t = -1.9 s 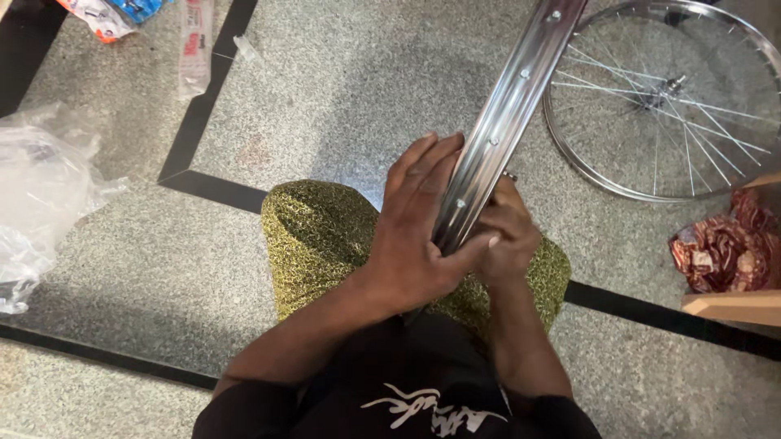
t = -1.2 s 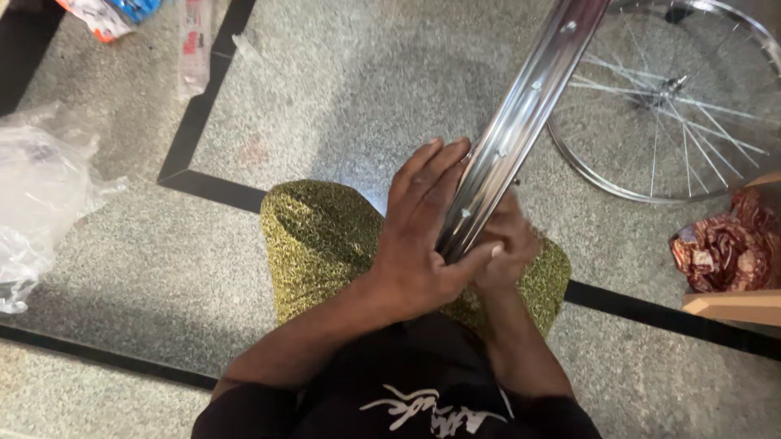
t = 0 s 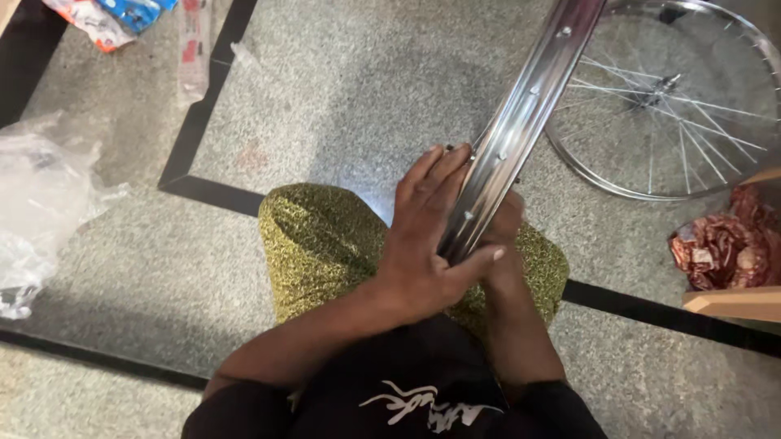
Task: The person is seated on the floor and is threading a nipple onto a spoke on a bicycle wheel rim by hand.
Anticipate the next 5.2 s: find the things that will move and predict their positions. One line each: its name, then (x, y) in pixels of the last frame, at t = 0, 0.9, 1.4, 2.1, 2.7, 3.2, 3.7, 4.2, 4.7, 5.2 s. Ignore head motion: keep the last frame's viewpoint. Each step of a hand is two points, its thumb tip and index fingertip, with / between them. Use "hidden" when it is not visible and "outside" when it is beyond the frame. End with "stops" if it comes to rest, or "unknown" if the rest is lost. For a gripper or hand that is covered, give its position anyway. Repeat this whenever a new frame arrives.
chrome spoked bicycle wheel: (510, 139) (498, 152) (499, 140) (475, 143) (464, 136) (458, 133) (473, 135) (482, 143) (483, 145) (497, 155)
left hand: (494, 256)/(464, 167) (464, 277)/(440, 210) (486, 256)/(451, 160) (478, 254)/(436, 161) (471, 239)/(434, 150) (469, 244)/(431, 154) (485, 246)/(440, 147) (490, 266)/(448, 167) (471, 258)/(432, 174) (469, 286)/(440, 209)
right hand: (471, 191)/(473, 169) (507, 215)/(511, 211) (485, 207)/(473, 187) (473, 223)/(475, 214) (469, 237)/(458, 209) (450, 206)/(456, 183) (448, 197)/(457, 180) (474, 234)/(467, 217) (447, 223)/(449, 207) (466, 206)/(472, 187)

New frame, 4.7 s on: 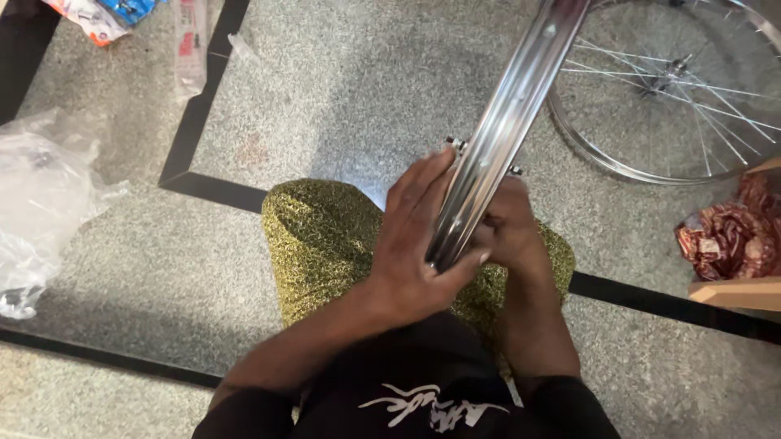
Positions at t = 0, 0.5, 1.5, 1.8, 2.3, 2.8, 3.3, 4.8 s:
chrome spoked bicycle wheel: (498, 139) (514, 150) (481, 124) (486, 123) (503, 131) (493, 125) (495, 130) (480, 132)
left hand: (483, 256)/(444, 170) (482, 285)/(453, 206) (483, 236)/(440, 142) (491, 241)/(444, 145) (499, 247)/(450, 147) (496, 250)/(448, 146) (497, 254)/(452, 156) (480, 246)/(443, 150)
right hand: (456, 218)/(458, 201) (477, 201)/(483, 182) (468, 225)/(466, 202) (457, 153)/(445, 159) (462, 192)/(469, 170) (487, 227)/(472, 199) (456, 209)/(454, 188) (478, 232)/(473, 200)

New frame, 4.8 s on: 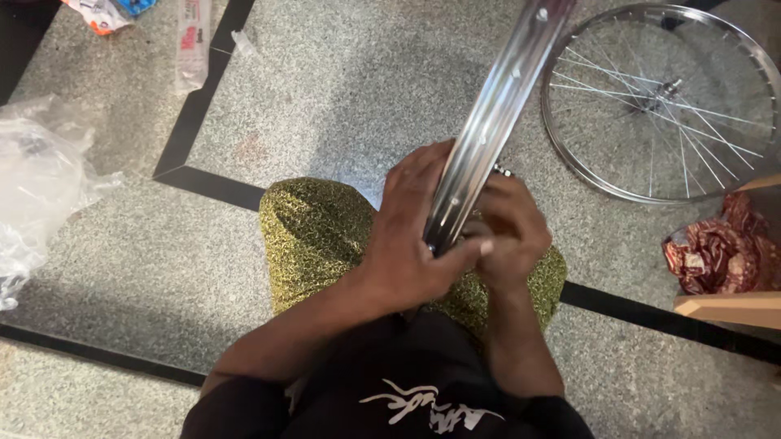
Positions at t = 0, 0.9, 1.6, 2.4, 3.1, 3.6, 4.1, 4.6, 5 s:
chrome spoked bicycle wheel: (484, 134) (505, 137) (513, 127) (512, 136) (541, 145) (530, 148) (519, 147) (525, 141) (532, 146)
left hand: (481, 245)/(448, 150) (500, 264)/(469, 164) (512, 265)/(477, 151) (505, 271)/(467, 165) (519, 283)/(488, 175) (503, 279)/(477, 186) (492, 269)/(456, 175) (514, 277)/(478, 165) (508, 288)/(479, 178)
right hand: (479, 232)/(474, 201) (487, 237)/(473, 206) (479, 229)/(471, 199) (474, 244)/(467, 216) (490, 225)/(504, 199) (491, 235)/(497, 209) (484, 211)/(475, 204) (481, 206)/(490, 188) (489, 239)/(484, 222)

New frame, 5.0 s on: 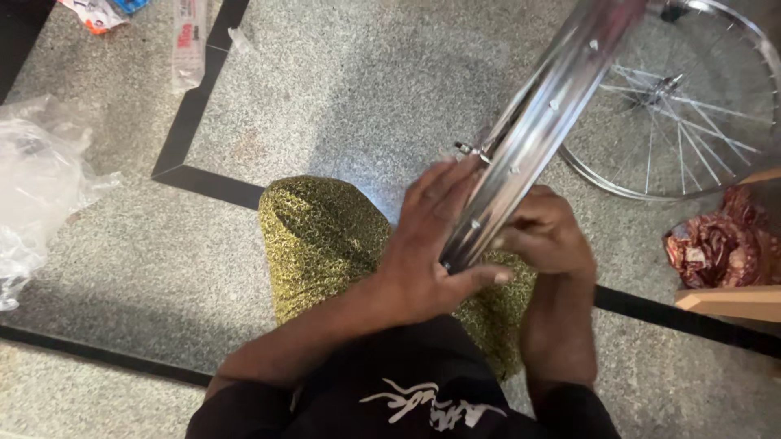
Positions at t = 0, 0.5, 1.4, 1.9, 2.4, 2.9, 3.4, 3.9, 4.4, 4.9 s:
chrome spoked bicycle wheel: (528, 139) (522, 139) (495, 136) (518, 133) (536, 136) (519, 133) (551, 133) (563, 145) (542, 140) (547, 135)
left hand: (506, 283)/(475, 173) (501, 272)/(463, 173) (473, 270)/(443, 189) (506, 275)/(472, 166) (511, 277)/(479, 171) (509, 278)/(470, 170) (524, 284)/(494, 166) (531, 295)/(511, 178) (529, 272)/(498, 160) (536, 270)/(509, 158)
right hand: (486, 233)/(482, 217) (477, 232)/(473, 183) (485, 194)/(483, 177) (487, 228)/(494, 197) (483, 213)/(492, 200) (490, 218)/(492, 190) (511, 234)/(518, 210) (525, 241)/(513, 196) (488, 205)/(489, 178) (515, 230)/(524, 200)

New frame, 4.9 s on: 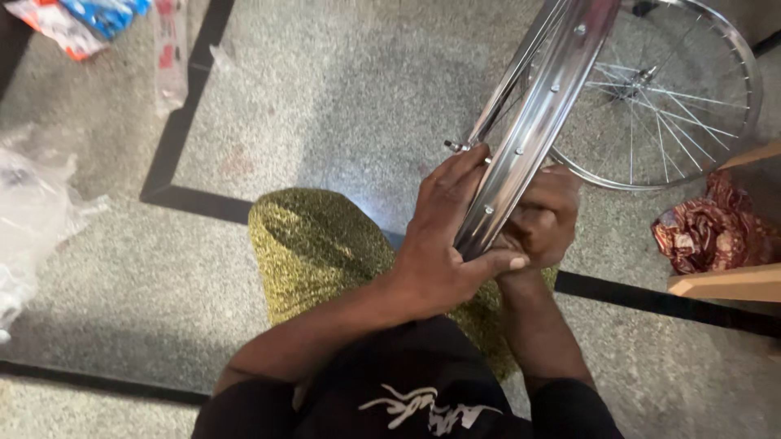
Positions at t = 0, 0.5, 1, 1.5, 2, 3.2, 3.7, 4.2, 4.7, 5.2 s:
chrome spoked bicycle wheel: (522, 134) (552, 121) (564, 128) (547, 124) (549, 130) (489, 132) (484, 126) (498, 132) (475, 137) (475, 130)
left hand: (521, 266)/(488, 158) (550, 243)/(520, 136) (550, 253)/(523, 149) (544, 241)/(516, 135) (535, 257)/(511, 155) (489, 245)/(447, 146) (484, 238)/(443, 141) (485, 251)/(445, 158) (479, 245)/(431, 149) (479, 241)/(437, 145)
right hand: (498, 228)/(506, 198) (541, 178)/(523, 165) (533, 194)/(540, 176) (537, 184)/(526, 168) (501, 207)/(520, 184) (471, 212)/(474, 192) (454, 171)/(457, 163) (441, 200)/(454, 165) (455, 241)/(448, 221) (460, 224)/(447, 197)

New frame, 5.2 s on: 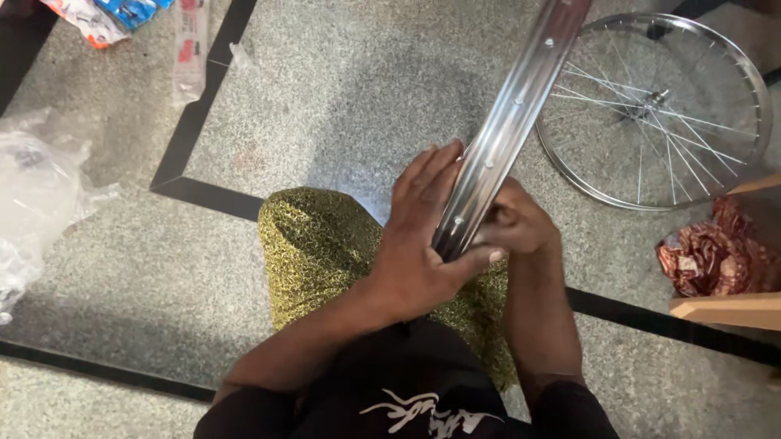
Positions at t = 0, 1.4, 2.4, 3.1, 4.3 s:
chrome spoked bicycle wheel: (498, 144) (527, 143) (510, 150) (518, 152) (503, 145)
left hand: (494, 253)/(459, 155) (517, 275)/(485, 164) (510, 274)/(476, 175) (513, 271)/(478, 165) (507, 275)/(467, 168)
right hand: (474, 234)/(462, 207) (483, 220)/(501, 190) (452, 227)/(458, 199) (492, 240)/(494, 221) (468, 236)/(479, 223)

